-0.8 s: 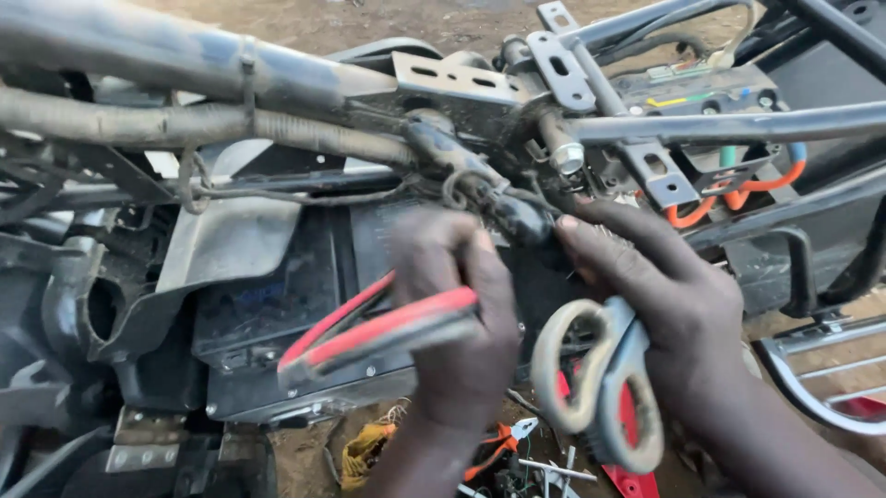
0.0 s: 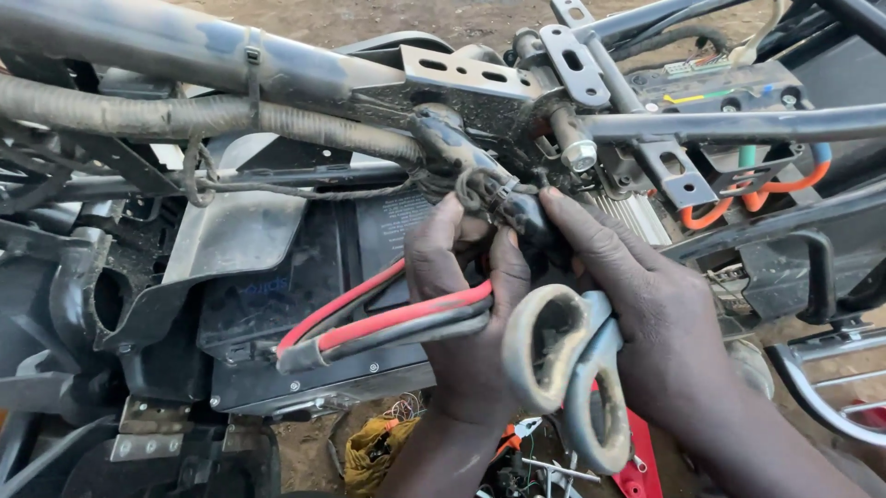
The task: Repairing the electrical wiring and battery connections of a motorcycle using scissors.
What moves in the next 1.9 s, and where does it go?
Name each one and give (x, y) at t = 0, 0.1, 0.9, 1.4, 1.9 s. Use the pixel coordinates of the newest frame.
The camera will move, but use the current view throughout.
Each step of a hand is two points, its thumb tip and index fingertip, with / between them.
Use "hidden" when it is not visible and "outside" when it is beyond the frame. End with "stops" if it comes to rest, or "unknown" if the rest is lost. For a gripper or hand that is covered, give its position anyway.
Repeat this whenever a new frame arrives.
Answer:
grey-handled scissors: (574, 365) (573, 365) (597, 353) outside (724, 411)
red and black battery cable: (363, 336) (364, 337) (321, 248) (359, 284) (404, 384)
left hand: (503, 239)/(461, 198) (502, 239)/(437, 189) (474, 224)/(477, 193) (510, 350)/(503, 327) (599, 470)/(566, 449)
right hand: (567, 291)/(554, 201) (565, 293)/(553, 199) (589, 266)/(565, 198) (613, 447)/(595, 395) (626, 393)/(594, 344)

